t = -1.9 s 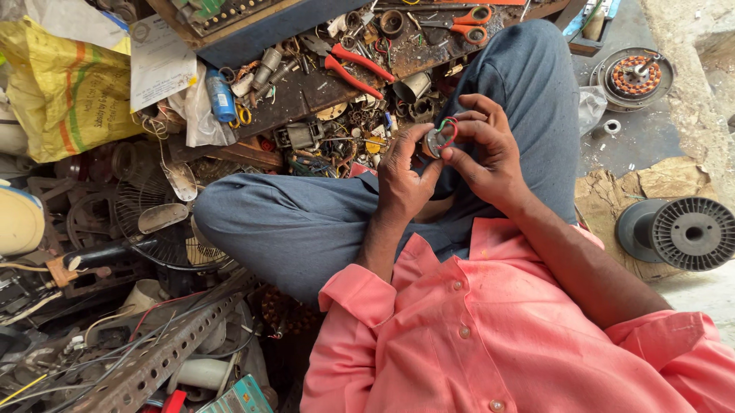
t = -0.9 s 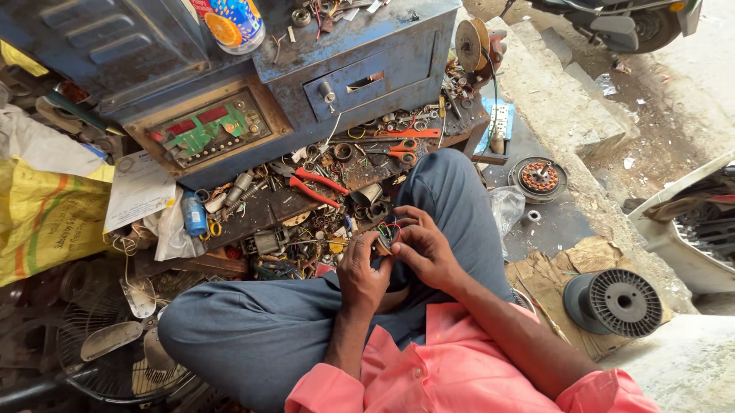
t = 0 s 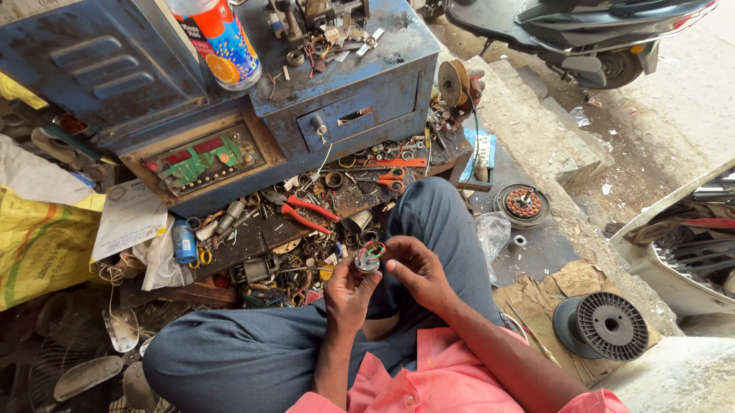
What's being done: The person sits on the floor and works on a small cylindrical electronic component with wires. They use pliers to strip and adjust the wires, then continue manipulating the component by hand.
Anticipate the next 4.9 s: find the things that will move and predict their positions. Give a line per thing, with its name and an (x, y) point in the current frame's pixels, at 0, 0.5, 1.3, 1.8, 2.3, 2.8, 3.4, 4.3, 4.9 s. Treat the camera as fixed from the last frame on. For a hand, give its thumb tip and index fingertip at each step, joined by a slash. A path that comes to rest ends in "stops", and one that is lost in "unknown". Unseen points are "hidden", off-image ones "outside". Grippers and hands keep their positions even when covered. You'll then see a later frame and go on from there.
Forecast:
small round motor with red and green wires: (367, 262) (372, 265) (347, 258) (316, 262) (320, 258) (332, 266) (337, 270) (342, 274) (346, 279)
red-handled pliers: (294, 208) (294, 208) (294, 208) (290, 208) (312, 201) (403, 291) (401, 297) (403, 309) (411, 314)
left hand: (378, 273)/(367, 250) (385, 280)/(380, 258) (357, 269)/(352, 249) (328, 270)/(321, 255) (333, 271)/(324, 253) (331, 280)/(339, 255) (340, 286)/(341, 256) (345, 291)/(347, 261) (346, 297)/(355, 266)
right hand: (387, 263)/(384, 244) (385, 269)/(378, 257) (375, 278)/(376, 271) (305, 219)/(302, 201) (322, 219)/(326, 220) (448, 347)/(429, 339) (430, 320)/(418, 304) (434, 334)/(416, 307) (432, 342)/(429, 327)

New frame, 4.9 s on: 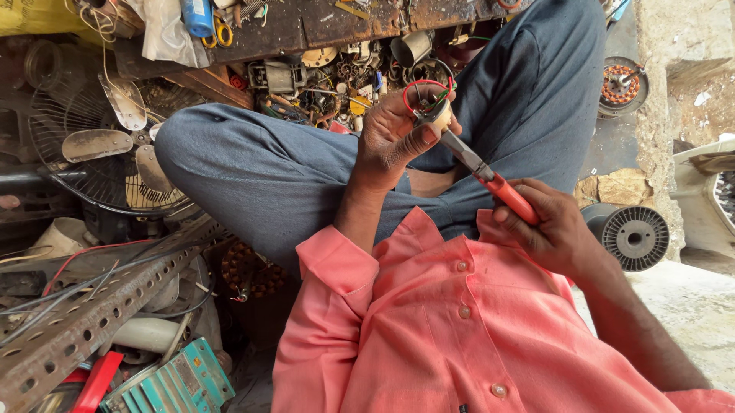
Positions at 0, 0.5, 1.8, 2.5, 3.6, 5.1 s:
small round motor with red and green wires: (435, 111) (441, 112) (452, 112) (473, 105) (485, 88) (481, 90)
red-handled pliers: (491, 180) (488, 182) (489, 184) (518, 176) (522, 161) (523, 163)
left hand: (433, 137)/(449, 97) (428, 137)/(456, 90) (433, 128)/(426, 80) (453, 130)/(451, 60) (466, 118)/(464, 28) (471, 119)/(474, 37)
right hand: (498, 216)/(496, 198) (504, 217)/(490, 213) (486, 212)/(483, 208) (516, 208)/(519, 196) (503, 191)/(512, 169) (506, 192)/(515, 171)

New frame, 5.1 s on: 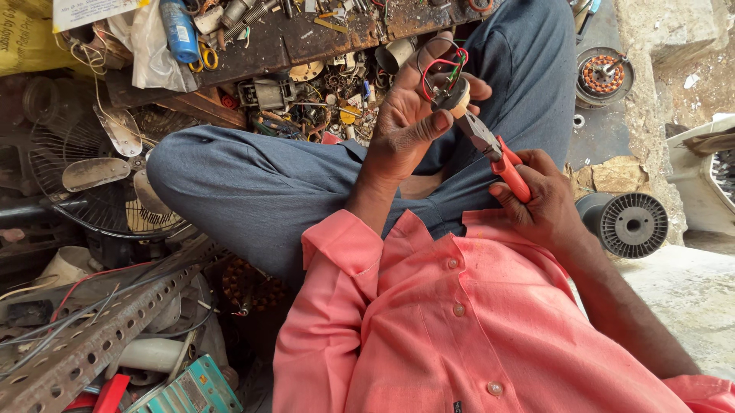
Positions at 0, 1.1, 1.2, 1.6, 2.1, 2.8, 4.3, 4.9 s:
left hand: (445, 122)/(442, 44) (442, 126)/(439, 43) (449, 129)/(440, 46) (447, 121)/(440, 43) (451, 122)/(434, 52) (455, 122)/(436, 62) (451, 121)/(435, 55) (450, 124)/(437, 54)

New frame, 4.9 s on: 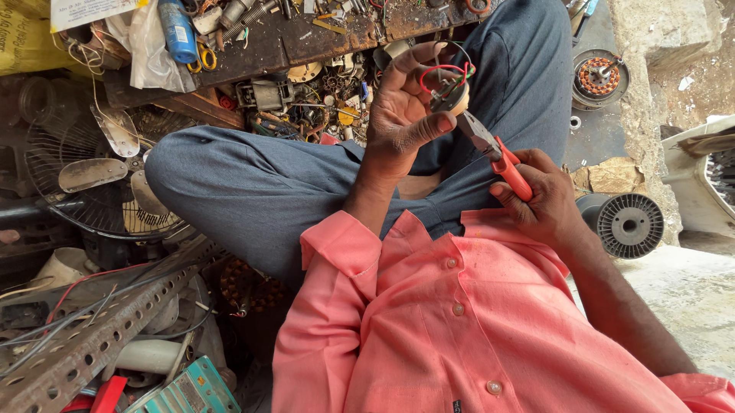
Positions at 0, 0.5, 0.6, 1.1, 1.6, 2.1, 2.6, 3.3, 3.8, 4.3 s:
left hand: (449, 124)/(436, 55) (453, 124)/(439, 56) (448, 124)/(438, 57) (458, 126)/(448, 58) (445, 120)/(432, 56) (451, 112)/(430, 72) (441, 111)/(422, 56) (445, 114)/(425, 63) (443, 120)/(424, 48) (448, 125)/(427, 48)

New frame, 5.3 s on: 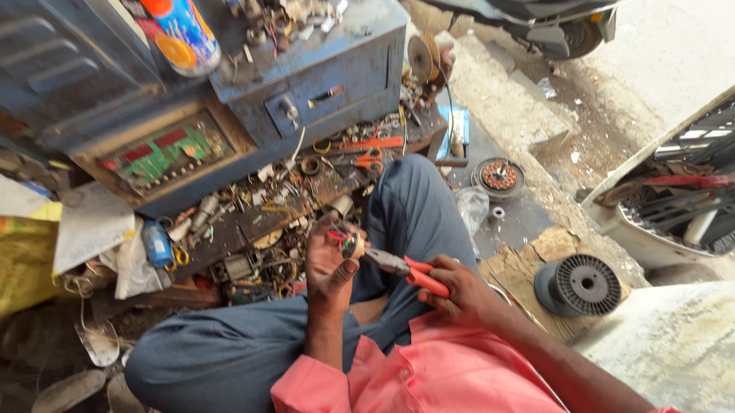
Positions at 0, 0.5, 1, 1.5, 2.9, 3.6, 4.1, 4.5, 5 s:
left hand: (354, 268)/(334, 214) (349, 263)/(338, 216) (339, 259)/(331, 216) (347, 248)/(327, 227) (342, 248)/(325, 216) (344, 255)/(331, 212) (348, 255)/(328, 214) stops

